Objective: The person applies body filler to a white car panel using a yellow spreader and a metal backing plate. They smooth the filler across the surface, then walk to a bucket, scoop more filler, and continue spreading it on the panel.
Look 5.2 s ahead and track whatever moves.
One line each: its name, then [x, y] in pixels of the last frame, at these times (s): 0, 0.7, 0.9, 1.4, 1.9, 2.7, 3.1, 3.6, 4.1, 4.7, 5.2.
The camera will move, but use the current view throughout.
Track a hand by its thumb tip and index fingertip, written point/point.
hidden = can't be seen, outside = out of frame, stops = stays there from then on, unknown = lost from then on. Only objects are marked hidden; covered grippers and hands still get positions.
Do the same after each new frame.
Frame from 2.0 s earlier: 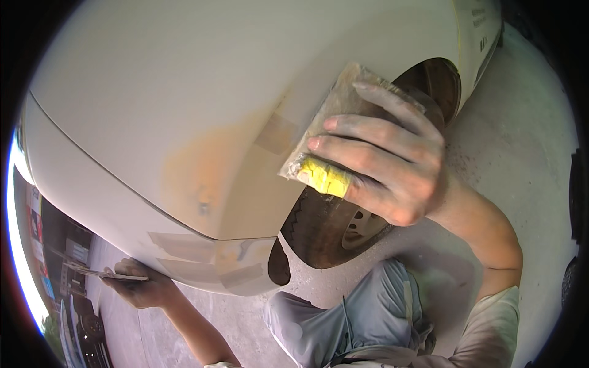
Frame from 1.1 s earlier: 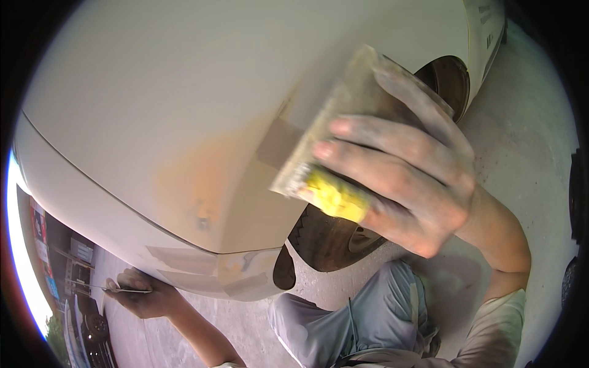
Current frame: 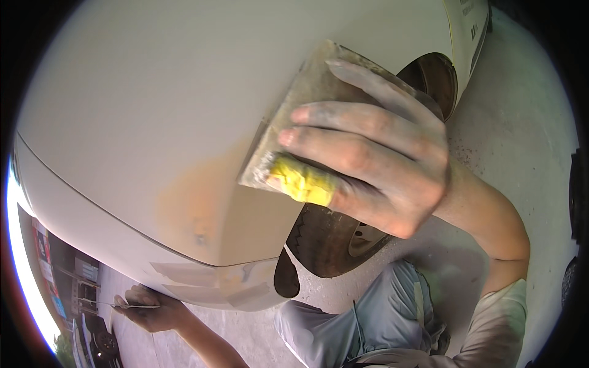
beige filler spreader: [331, 124] [357, 155] [389, 143] [335, 104] [380, 138] [360, 141] [411, 155] [378, 255] [287, 237] [324, 318] outside
rectangular metal backing plate: [124, 305] [113, 308] [123, 307] [118, 313] [115, 308] [114, 313] [121, 305] [267, 341] [260, 336] [239, 336] [262, 334]
left hand: [127, 301]/[116, 291] [115, 308]/[117, 292] [121, 302]/[114, 290] [125, 310]/[115, 293] [125, 304]/[113, 292] [123, 314]/[119, 298] [139, 312]/[118, 307] [248, 345]/[245, 307] [240, 346]/[236, 314] [245, 357]/[213, 333] [252, 351]/[246, 323]
right hand: [322, 194]/[303, 164] [356, 205]/[343, 187] [373, 189]/[362, 165] [327, 158]/[309, 136] [367, 181]/[357, 162] [355, 191]/[346, 173] [397, 206]/[392, 187] [365, 285]/[344, 277] [296, 245]/[265, 219] [325, 357]/[308, 349] outside

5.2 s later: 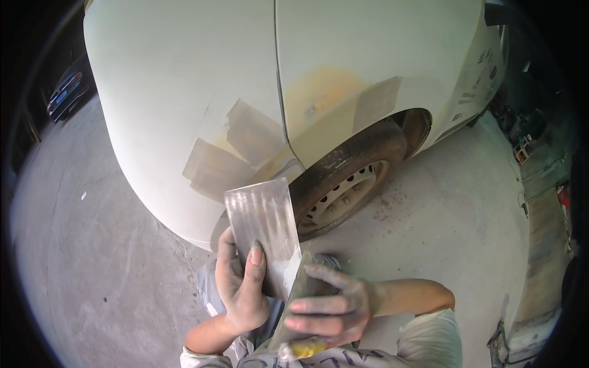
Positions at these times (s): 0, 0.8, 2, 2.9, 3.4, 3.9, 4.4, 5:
beige filler spreader: [308, 304] [329, 235] [348, 100] [310, 125] [331, 104] [312, 132] [328, 103] [360, 166]
rectangular metal backing plate: [265, 235] [197, 199] [135, 181] [129, 182] [129, 186] [126, 183] [116, 195] [127, 186]
left hand: [249, 255]/[244, 223] [179, 230]/[161, 197] [124, 188]/[112, 172] [121, 188]/[110, 169] [125, 192]/[111, 172] [125, 191]/[108, 175] [112, 199]/[103, 185] [130, 204]/[109, 181]
right hand: [311, 338]/[290, 332] [318, 264]/[308, 253] [356, 123]/[353, 92] [323, 143]/[318, 110] [343, 127]/[331, 85] [344, 150]/[322, 114] [344, 123]/[334, 85] [335, 198]/[332, 165]

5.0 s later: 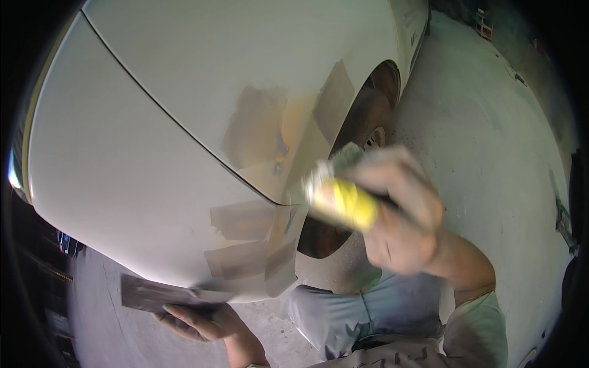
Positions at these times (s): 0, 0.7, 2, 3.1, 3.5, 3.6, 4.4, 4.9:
beige filler spreader: [342, 184] [330, 115] [367, 296] [298, 139] [293, 128] [299, 134] [297, 133] [309, 116]
rectangular metal backing plate: [168, 296] [247, 302] [314, 280] [152, 283] [150, 281] [149, 285] [153, 295] [153, 296]
left hand: [180, 309]/[152, 300] [229, 310]/[207, 283] [304, 296]/[286, 267] [148, 302]/[139, 285] [155, 293]/[140, 291] [158, 292]/[141, 297] [161, 307]/[146, 305] [160, 312]/[145, 304]
right hand: [337, 226]/[314, 206] [318, 146]/[298, 125] [380, 325]/[364, 328] [315, 176]/[293, 166] [317, 161]/[287, 149] [319, 170]/[294, 160] [321, 173]/[291, 167] [325, 162]/[300, 151]

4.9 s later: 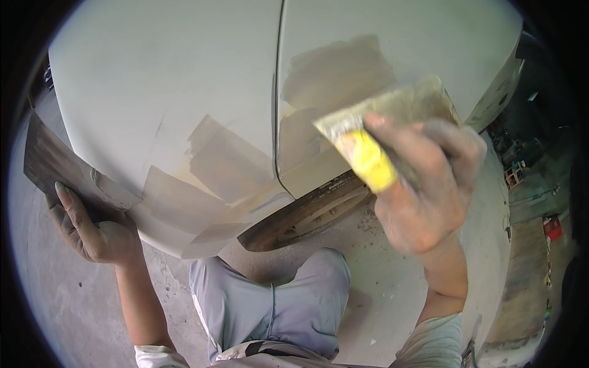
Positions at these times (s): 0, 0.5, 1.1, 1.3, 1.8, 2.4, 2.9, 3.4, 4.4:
beige filler spreader: [391, 124] [379, 153] [364, 115] [360, 153] [368, 80] [426, 88] [382, 136] [393, 70] [398, 83]
rectangular metal backing plate: [74, 177] [75, 181] [73, 191] [71, 192] [74, 186] [73, 187] [62, 198] [69, 193] [62, 197]
left hand: [68, 200]/[61, 179] [77, 196]/[61, 183] [82, 205]/[63, 197] [79, 202]/[61, 192] [71, 207]/[58, 189] [66, 209]/[62, 184] [92, 193]/[55, 204] stops
right hand: [365, 176]/[356, 146] [360, 194]/[359, 179] [347, 171]/[330, 134] [336, 198]/[334, 182] [348, 146]/[343, 100] [427, 119]/[431, 83] [354, 176]/[352, 155] [373, 101]/[383, 56] [380, 121]/[394, 92]

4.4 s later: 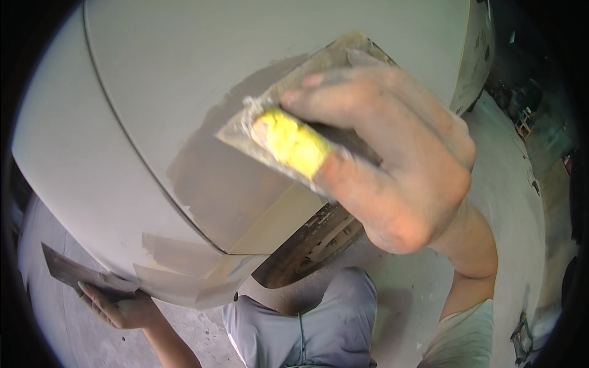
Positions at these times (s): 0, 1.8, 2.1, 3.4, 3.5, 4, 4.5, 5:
beige filler spreader: [315, 115] [341, 357] [354, 324] [364, 288] [363, 278] [288, 176] [316, 228] [344, 317]
rectangular metal backing plate: [87, 275] [259, 313] [285, 328] [266, 337] [265, 335] [270, 334] [263, 334] [276, 339]
left hand: [109, 267]/[80, 280] [226, 339]/[202, 302] [269, 338]/[260, 299] [258, 350]/[250, 310] [258, 348]/[250, 309] [261, 346]/[253, 310] [253, 344]/[245, 310] [271, 346]/[273, 312]
right hand: [310, 167]/[308, 131] outside [347, 355]/[331, 360] [365, 299]/[353, 285] [368, 287]/[362, 265] [290, 173]/[299, 100] [318, 224]/[319, 189] [338, 353]/[333, 351]

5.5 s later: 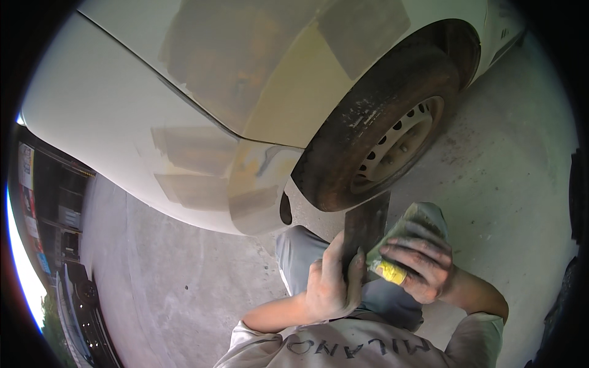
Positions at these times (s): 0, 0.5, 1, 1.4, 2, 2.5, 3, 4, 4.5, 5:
beige filler spreader: [403, 244] [429, 253] [539, 309] outside [264, 196] [260, 190] [267, 199] [246, 195] [270, 202] [232, 191]
rectangular metal backing plate: [365, 239] [408, 217] [518, 192] [372, 258] [235, 304] [241, 298] [247, 301] hidden hidden hidden
left hand: [355, 256]/[343, 230] [402, 218]/[395, 195] [521, 191]/[498, 161] [359, 270]/[354, 256] [240, 296]/[229, 291] stops
right hand: [397, 274]/[390, 265] [419, 306]/[416, 290] [521, 346]/[529, 320] outside [254, 214]/[273, 189] [243, 211]/[270, 189] [254, 219]/[278, 193] [236, 210]/[262, 182] [259, 221]/[280, 195] [211, 202]/[243, 179]

